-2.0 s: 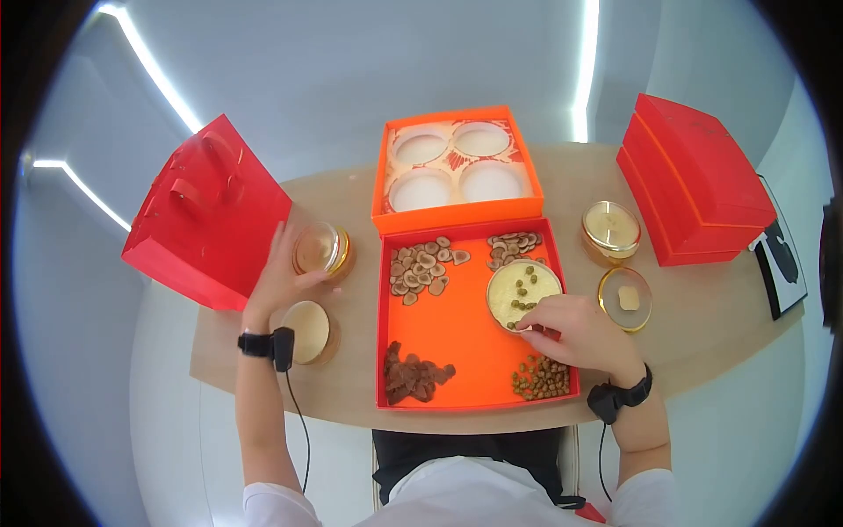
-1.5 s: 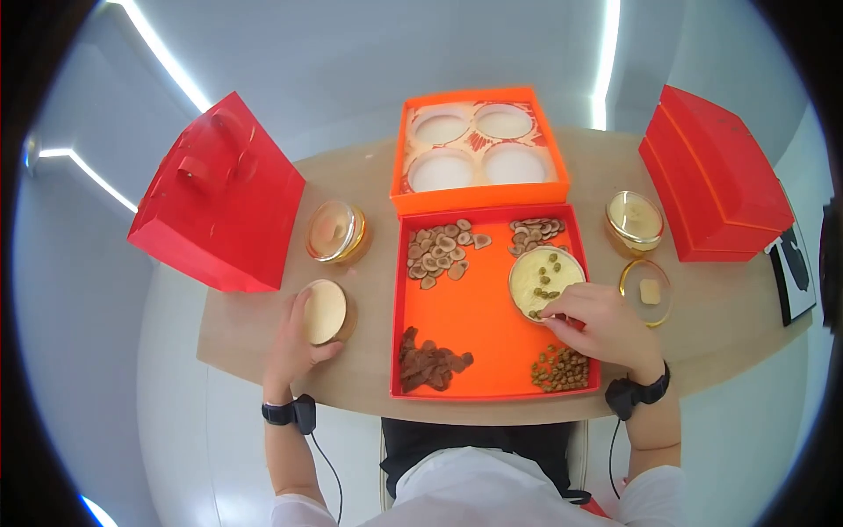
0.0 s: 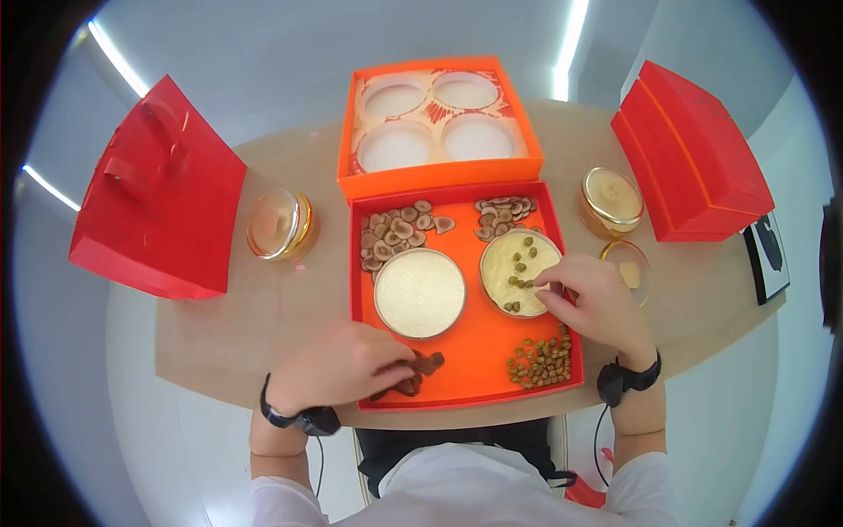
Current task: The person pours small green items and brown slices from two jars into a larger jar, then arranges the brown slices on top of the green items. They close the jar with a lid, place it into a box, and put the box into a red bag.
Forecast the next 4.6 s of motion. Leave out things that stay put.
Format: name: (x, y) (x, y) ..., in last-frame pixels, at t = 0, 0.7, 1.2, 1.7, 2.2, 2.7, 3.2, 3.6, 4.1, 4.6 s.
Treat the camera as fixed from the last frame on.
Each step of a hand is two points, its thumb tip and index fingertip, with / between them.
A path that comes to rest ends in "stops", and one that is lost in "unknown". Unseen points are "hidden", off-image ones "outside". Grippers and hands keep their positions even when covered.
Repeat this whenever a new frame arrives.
small round brown slice: (436, 358) (436, 358) (436, 358) (436, 358) (436, 358) (436, 358) (440, 354) (429, 331) (415, 300) (415, 300)
left hand: (409, 372)/(403, 361) (421, 350)/(413, 344) (425, 365)/(426, 353) (420, 380)/(417, 371) (428, 386)/(424, 381) (402, 313)/(404, 298) (427, 371)/(428, 355) (436, 359)/(428, 354) (416, 354)/(415, 343) (416, 375)/(412, 362)
right hand: (544, 294)/(545, 284) (537, 294)/(537, 288) (538, 334)/(539, 325) (536, 353)/(534, 339) (533, 344)/(533, 331) (535, 350)/(533, 337) stops

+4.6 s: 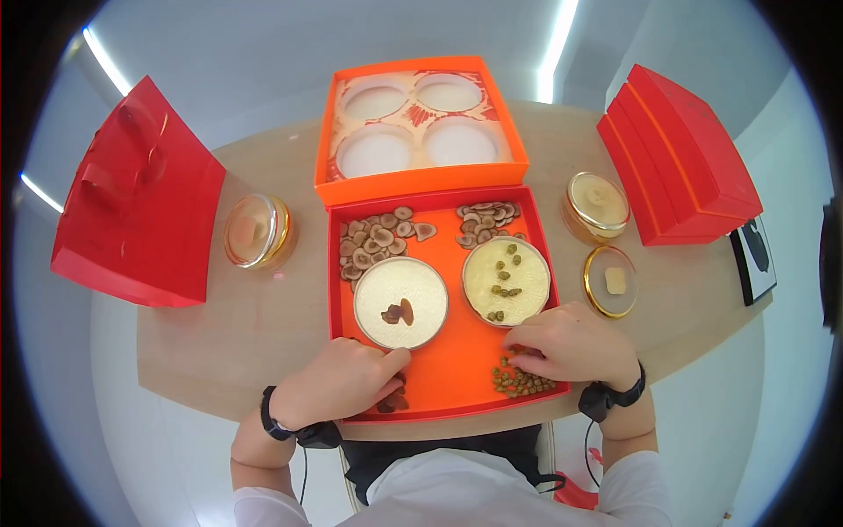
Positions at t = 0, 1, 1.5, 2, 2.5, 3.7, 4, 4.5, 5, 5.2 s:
left hand: (399, 387)/(394, 373) (396, 380)/(393, 368) (372, 373)/(366, 364) (386, 337)/(387, 330) (386, 334)/(388, 317) (394, 382)/(387, 379) (396, 388)/(392, 384) (390, 320)/(386, 313) (394, 343)/(395, 334) (400, 384)/(402, 377)
right hand: (518, 362)/(516, 348) (510, 369)/(513, 360) (525, 308)/(530, 301) (520, 362)/(518, 344) (523, 365)/(536, 357) (525, 297)/(525, 287) (526, 300)/(526, 290) (528, 296)/(527, 291) (511, 375)/(509, 365) (506, 378)/(505, 369)

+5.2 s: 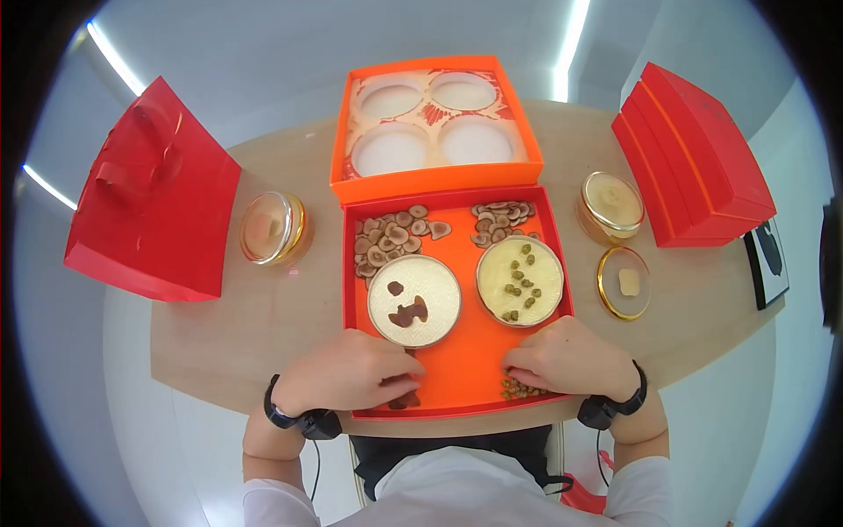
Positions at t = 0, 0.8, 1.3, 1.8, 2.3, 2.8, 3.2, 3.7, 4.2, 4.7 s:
left hand: (412, 382)/(414, 374) (406, 400)/(400, 395) (402, 327)/(398, 321) (411, 382)/(416, 371) (402, 389)/(404, 381) (394, 394)/(398, 387) (396, 395)/(396, 389) (403, 390)/(403, 384) (406, 329)/(407, 317) (405, 383)/(405, 376)
right hand: (518, 377)/(517, 369) (547, 292)/(547, 284) (531, 359)/(526, 346) (518, 385)/(521, 377) (521, 380)/(519, 371) (531, 317)/(530, 306) (530, 313)/(529, 301) (508, 388)/(500, 380) (506, 387)/(498, 381) (536, 300)/(534, 285)

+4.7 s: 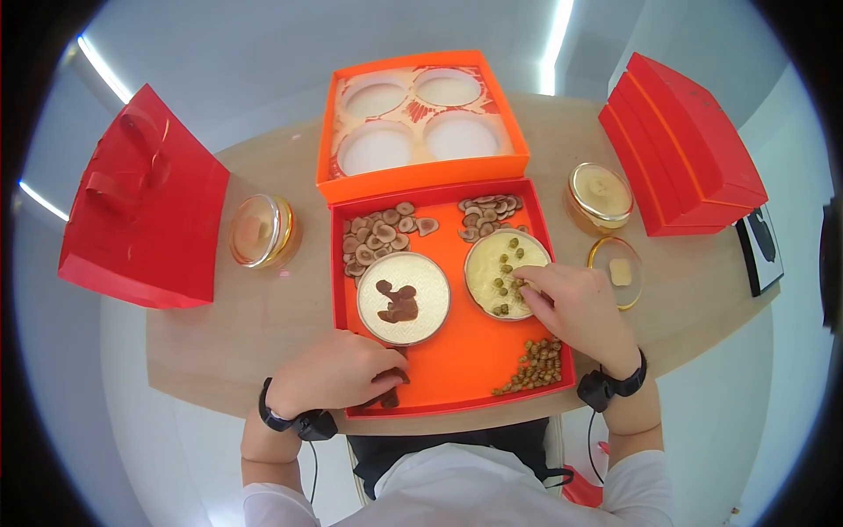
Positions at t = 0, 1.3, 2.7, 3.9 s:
left hand: (397, 380)/(397, 373) (398, 328)/(397, 321) (386, 369)/(383, 362) (398, 364)/(396, 357)
right hand: (526, 293)/(523, 278) (525, 372)/(531, 363) (527, 286)/(532, 280) (534, 355)/(547, 346)

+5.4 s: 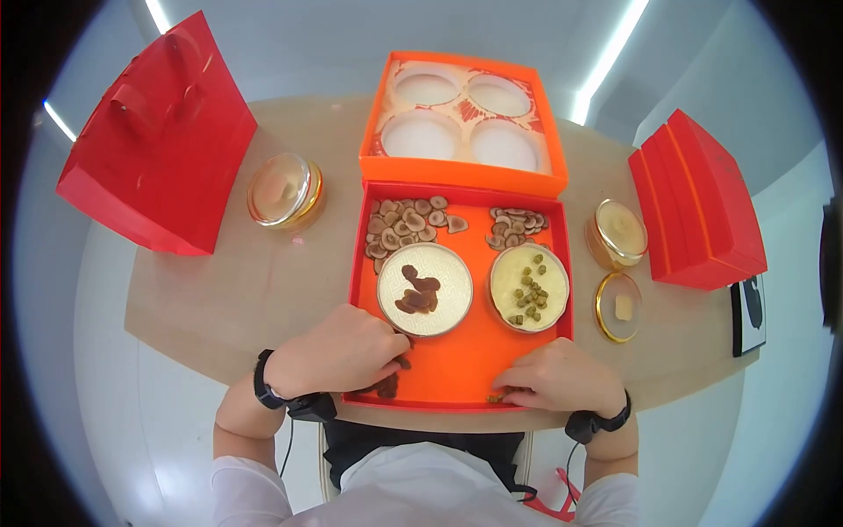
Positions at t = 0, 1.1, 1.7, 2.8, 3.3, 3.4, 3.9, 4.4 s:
left hand: (395, 366)/(393, 359) (412, 314)/(412, 304) (387, 374)/(394, 361) (387, 383)/(379, 378) (393, 382)/(385, 375) (392, 381)/(384, 375) (410, 316)/(410, 312) (416, 330)/(420, 321)
right hand: (508, 401)/(505, 389) (555, 302)/(557, 295) (551, 313)/(556, 302) (523, 390)/(525, 383) (538, 333)/(540, 321) (549, 309)/(552, 300) (551, 299)/(554, 290) (524, 387)/(522, 377)

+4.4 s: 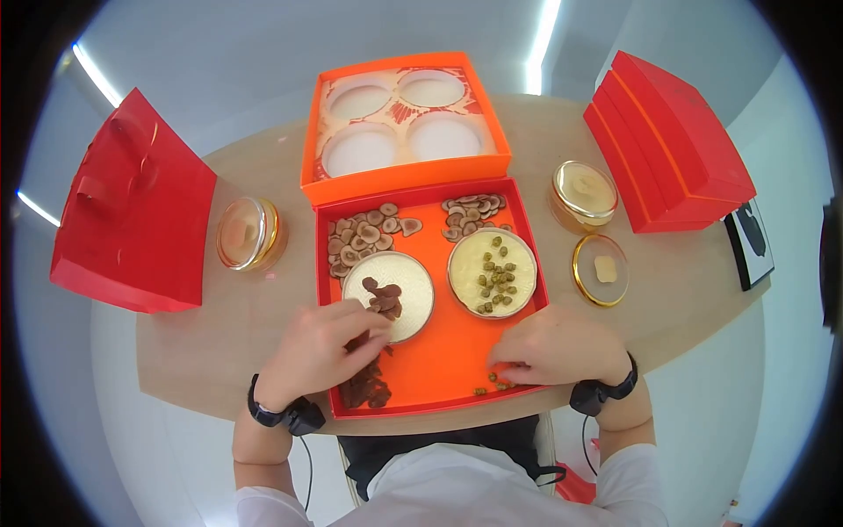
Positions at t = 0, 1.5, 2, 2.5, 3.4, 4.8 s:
left hand: (382, 338)/(382, 329) (383, 395)/(377, 389) (389, 394)/(385, 388) (392, 399)/(381, 393) (379, 322)/(376, 309) (379, 318)/(372, 312)
right hand: (505, 374)/(502, 364) (508, 283)/(507, 269) (509, 281)/(510, 272) unknown

